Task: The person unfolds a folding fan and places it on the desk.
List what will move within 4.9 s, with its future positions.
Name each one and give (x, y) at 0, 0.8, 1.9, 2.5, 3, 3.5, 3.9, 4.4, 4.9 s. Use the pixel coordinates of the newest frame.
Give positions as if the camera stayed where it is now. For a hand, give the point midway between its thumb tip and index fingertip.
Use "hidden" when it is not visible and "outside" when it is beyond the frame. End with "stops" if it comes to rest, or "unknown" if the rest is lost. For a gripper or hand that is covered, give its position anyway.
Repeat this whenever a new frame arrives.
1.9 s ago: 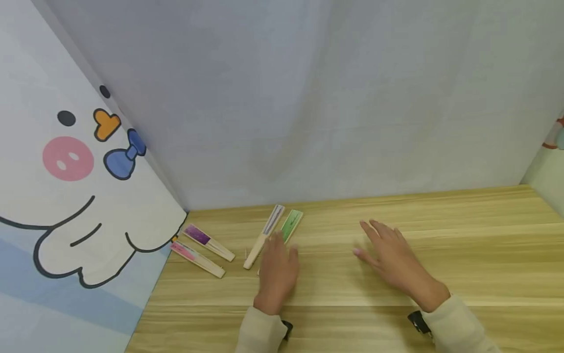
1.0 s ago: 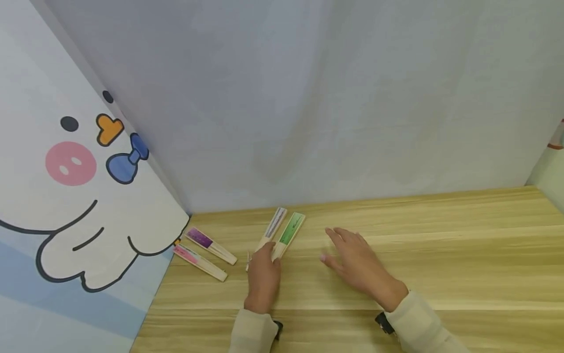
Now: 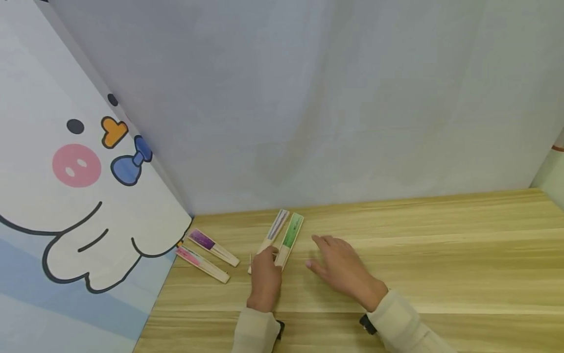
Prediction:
green folding fan: (287, 245) (287, 245) (298, 243) (305, 246) (316, 247) (321, 246) (324, 245) (328, 242) (329, 239)
left hand: (275, 254) (276, 250) (289, 249) (300, 248) (308, 250) stops
right hand: (306, 246) (299, 247) (299, 243) (305, 245) (315, 247) (325, 250) (330, 248) (338, 248) (341, 246)

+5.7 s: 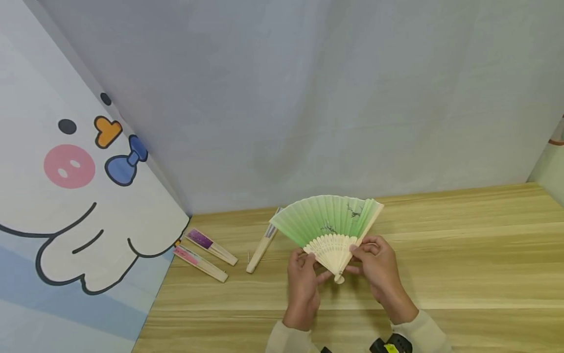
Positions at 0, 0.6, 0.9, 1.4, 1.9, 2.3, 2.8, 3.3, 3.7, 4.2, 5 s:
green folding fan: (330, 230) (331, 227) (332, 227) (333, 226) (333, 224) (332, 223) (332, 222) (337, 220) (356, 220) (380, 218) (416, 216)
left hand: (307, 243) (305, 244) (305, 243) (304, 243) (302, 244) (299, 246) (297, 248) (300, 247) (319, 244) (343, 242) (376, 241)
right hand: (348, 240) (351, 240) (352, 240) (355, 239) (356, 239) (355, 239) (355, 241) (361, 240) (379, 238) (404, 237) (436, 235)

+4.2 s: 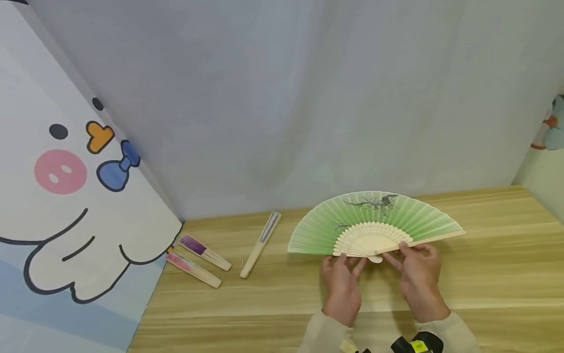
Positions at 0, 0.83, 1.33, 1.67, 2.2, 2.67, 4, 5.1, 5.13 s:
green folding fan: (372, 221) (406, 218) (424, 219) (436, 219) (449, 218) (462, 220) (471, 223) stops
left hand: (336, 244) (368, 243) (383, 244) (393, 243) (405, 241) (411, 242) (386, 237) (346, 228) (345, 228)
right hand: (395, 239) (426, 237) (443, 237) (455, 237) (468, 236) (482, 235) (496, 238) (440, 227) (439, 227)

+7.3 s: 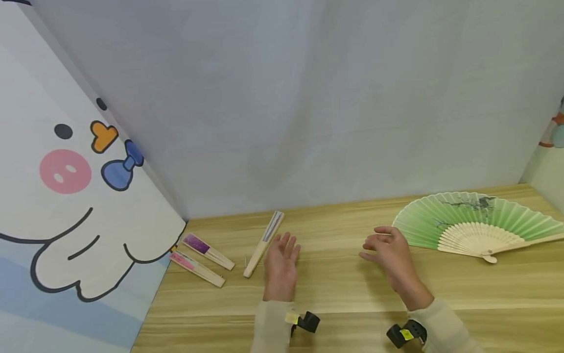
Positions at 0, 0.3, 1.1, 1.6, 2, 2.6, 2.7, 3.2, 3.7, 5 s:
left hand: (276, 234) (269, 235) (247, 236) (244, 234) (246, 235) (254, 241) (255, 242) (257, 247) (256, 248) (270, 244)
right hand: (361, 231) (351, 232) (327, 237) (315, 239) (301, 243) (291, 244) (290, 243) (286, 244) (283, 245) (283, 240)

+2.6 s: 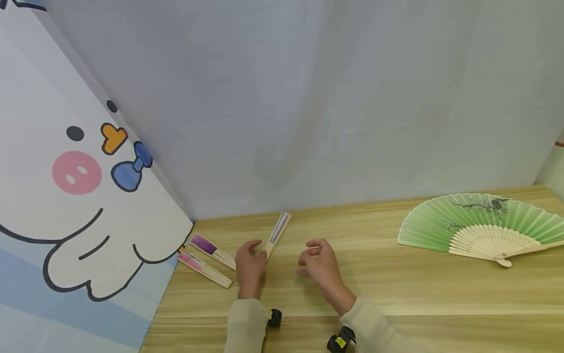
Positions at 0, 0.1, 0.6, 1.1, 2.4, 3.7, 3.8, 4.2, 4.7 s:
white folding fan with pink blossoms: (271, 244) (271, 244) (272, 245) (272, 246) (282, 243) (302, 245) (303, 245) (307, 245) (311, 241)
left hand: (261, 242) (261, 243) (264, 248) (263, 249) (277, 245) (294, 241) (296, 241) stops
right hand: (299, 245) (297, 245) (293, 245) (290, 246) (289, 242) (299, 243) (300, 243) (305, 243) (314, 241)

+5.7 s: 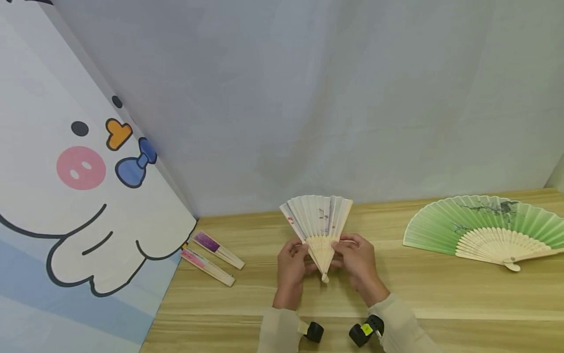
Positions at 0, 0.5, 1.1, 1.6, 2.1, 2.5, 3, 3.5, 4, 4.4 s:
white folding fan with pink blossoms: (319, 234) (322, 231) (325, 228) (327, 226) (329, 222) (331, 220) (335, 219) (340, 218) stops
right hand: (328, 237) (334, 235) (341, 234) (346, 235) (351, 232) (354, 233) (358, 234) (364, 235) stops

